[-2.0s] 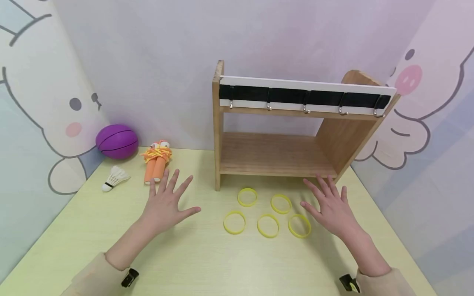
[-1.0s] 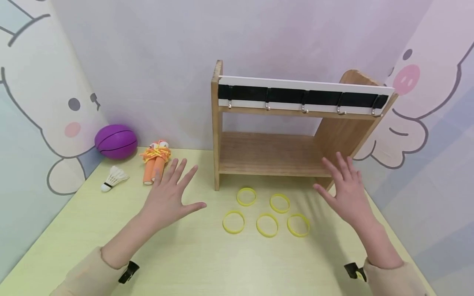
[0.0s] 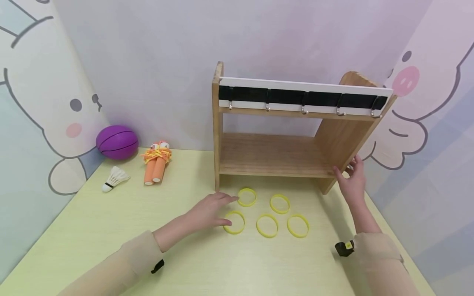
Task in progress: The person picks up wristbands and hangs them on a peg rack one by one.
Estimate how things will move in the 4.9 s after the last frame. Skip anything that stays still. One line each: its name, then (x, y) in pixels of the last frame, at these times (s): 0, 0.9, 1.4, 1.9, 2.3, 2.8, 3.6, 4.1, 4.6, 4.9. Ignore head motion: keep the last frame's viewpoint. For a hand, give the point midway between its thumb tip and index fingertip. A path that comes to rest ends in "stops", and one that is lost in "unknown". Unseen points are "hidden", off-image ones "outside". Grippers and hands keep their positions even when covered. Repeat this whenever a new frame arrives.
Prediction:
yellow wristband: (234, 222) (233, 223) (228, 215) (229, 190) (232, 153) (235, 118) (230, 119) stops
left hand: (234, 215) (232, 217) (231, 205) (227, 179) (222, 145) (219, 111) (215, 113) (226, 140) (237, 185) (239, 199)

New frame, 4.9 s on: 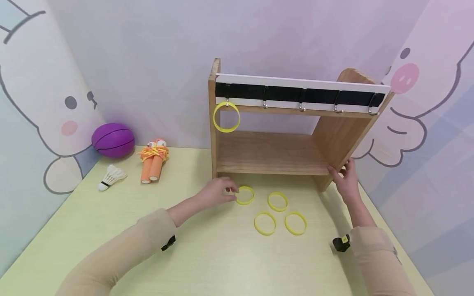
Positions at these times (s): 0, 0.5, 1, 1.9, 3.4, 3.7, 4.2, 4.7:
yellow wristband: (244, 195) (244, 195) (245, 195) (251, 198) (261, 115) (260, 118) stops
left hand: (237, 198) (239, 205) (239, 202) (250, 196) (253, 123) (253, 128) (246, 144) (215, 159)

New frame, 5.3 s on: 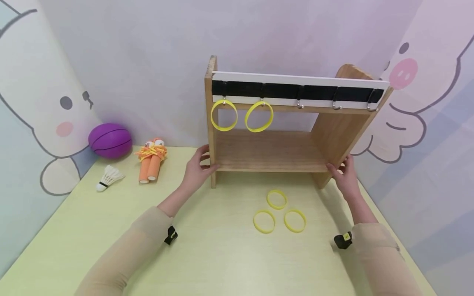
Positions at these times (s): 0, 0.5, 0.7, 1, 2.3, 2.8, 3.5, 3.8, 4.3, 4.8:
yellow wristband: (264, 221) (264, 221) (264, 221) (264, 221) (266, 221) (267, 222) (284, 186) (293, 159) (300, 116) (297, 116)
right hand: (336, 159) (337, 178) (322, 185) (296, 193) (267, 213) (272, 214) (293, 178) (307, 151) (313, 103) (309, 103)

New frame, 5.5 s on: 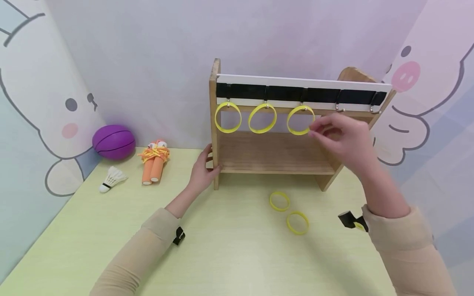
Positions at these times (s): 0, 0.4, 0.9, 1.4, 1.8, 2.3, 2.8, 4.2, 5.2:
yellow wristband: (298, 223) (298, 223) (298, 223) (298, 223) (298, 222) (293, 213) (300, 188) (339, 117) (333, 121)
right hand: (314, 133) (304, 173) (306, 200) (299, 216) (299, 215) (300, 206) (312, 182) (362, 123) (346, 133)

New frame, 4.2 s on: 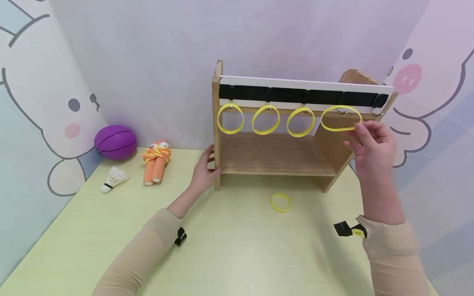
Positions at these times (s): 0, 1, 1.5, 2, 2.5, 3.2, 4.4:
yellow wristband: (280, 202) (280, 202) (280, 202) (280, 202) (280, 202) (281, 203) (304, 188)
right hand: (364, 125) (348, 135) (325, 166) (305, 193) (294, 208) (293, 211) (313, 186)

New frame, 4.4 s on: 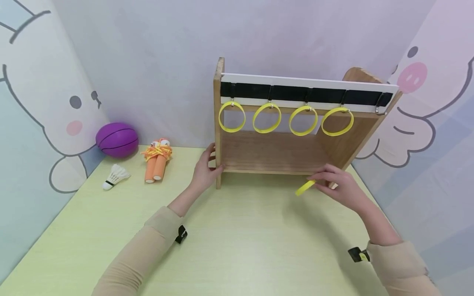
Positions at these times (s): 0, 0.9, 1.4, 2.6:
yellow wristband: (305, 187) (346, 166) (372, 137) (373, 126)
right hand: (315, 186) (360, 155) (393, 121) (392, 110)

